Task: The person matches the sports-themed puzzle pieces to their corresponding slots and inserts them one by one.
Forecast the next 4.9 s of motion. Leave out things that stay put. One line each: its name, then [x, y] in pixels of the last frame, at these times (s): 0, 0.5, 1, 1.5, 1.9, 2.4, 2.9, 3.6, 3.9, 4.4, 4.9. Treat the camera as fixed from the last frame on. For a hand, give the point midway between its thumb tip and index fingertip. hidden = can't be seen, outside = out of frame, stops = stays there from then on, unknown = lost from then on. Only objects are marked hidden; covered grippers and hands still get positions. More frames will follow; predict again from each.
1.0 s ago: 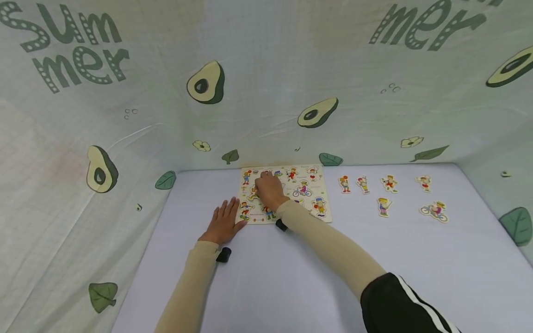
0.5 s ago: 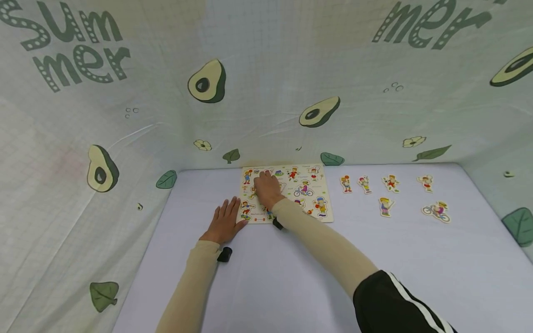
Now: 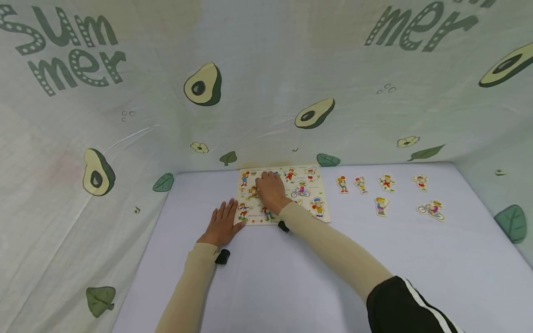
blond child in purple puzzle piece: [381, 206] [381, 206] [381, 206] [382, 206] [382, 205] [381, 205] [380, 205] [349, 199] [330, 196] [300, 194] [285, 191]
right hand: [258, 191] [284, 195] [327, 197] [372, 203] [386, 207] [387, 208] [386, 207] [353, 200] [333, 197] [302, 195] [285, 192]

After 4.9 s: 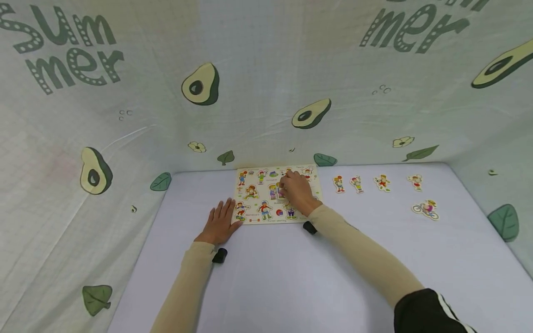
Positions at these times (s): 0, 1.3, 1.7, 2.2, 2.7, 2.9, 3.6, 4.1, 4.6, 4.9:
cyclist puzzle piece: [426, 209] [426, 209] [426, 209] [426, 209] [427, 208] [427, 208] [427, 207] [402, 199] [365, 192] [349, 190]
right hand: [282, 192] [276, 189] [302, 187] [355, 191] [403, 199] [421, 202] [438, 211] [409, 199] [370, 192] [353, 190]

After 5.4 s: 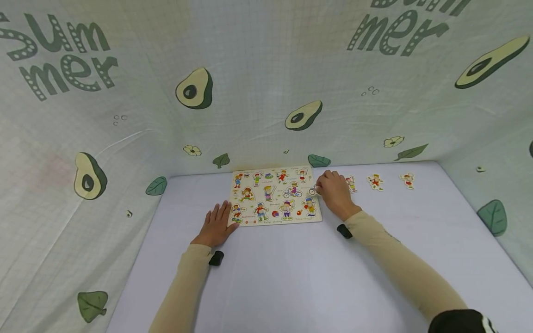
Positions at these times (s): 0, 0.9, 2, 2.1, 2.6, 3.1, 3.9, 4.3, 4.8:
cyclist puzzle piece: [320, 190] [294, 192] stops
child in red and blue puzzle piece: [333, 184] [333, 184] [333, 184] [333, 184] [333, 184] [333, 184] [332, 185] [329, 184] [310, 181]
right hand: [321, 189] [294, 192] [299, 189] [303, 188] [328, 185] [340, 184] [338, 185] [335, 184] [313, 182]

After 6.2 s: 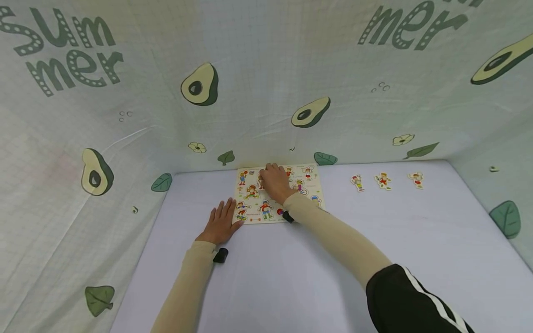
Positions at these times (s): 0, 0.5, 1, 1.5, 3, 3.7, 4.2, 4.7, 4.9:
child in red and blue puzzle piece: [261, 181] [252, 177] [246, 176] [241, 176] stops
right hand: [262, 181] [254, 178] [248, 176] [243, 174] [280, 170] [338, 177] [362, 185] stops

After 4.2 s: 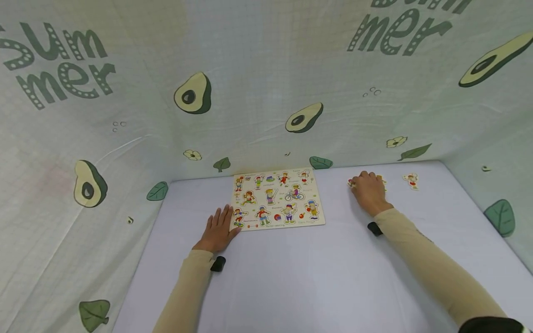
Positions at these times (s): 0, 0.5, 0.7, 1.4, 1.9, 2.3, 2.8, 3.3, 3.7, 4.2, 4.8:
red-capped child puzzle piece: [353, 185] [354, 186] [353, 186] [330, 180] [307, 178] [287, 179] [271, 180] [262, 179] [258, 181] stops
right hand: [356, 187] [360, 187] [359, 186] [334, 180] [309, 178] [290, 182] [272, 183] [263, 181] [261, 180] [258, 178] [263, 178]

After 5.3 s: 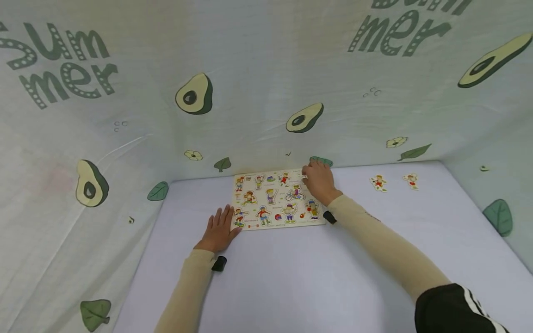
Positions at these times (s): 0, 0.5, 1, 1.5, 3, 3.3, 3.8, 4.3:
soccer player puzzle piece: [379, 183] [379, 182] [379, 181] [379, 182] [319, 184] [306, 181] [290, 177] [285, 178]
right hand: [306, 178] [355, 180] [385, 182] [386, 182] [323, 181] [309, 181] [291, 179] [287, 178]

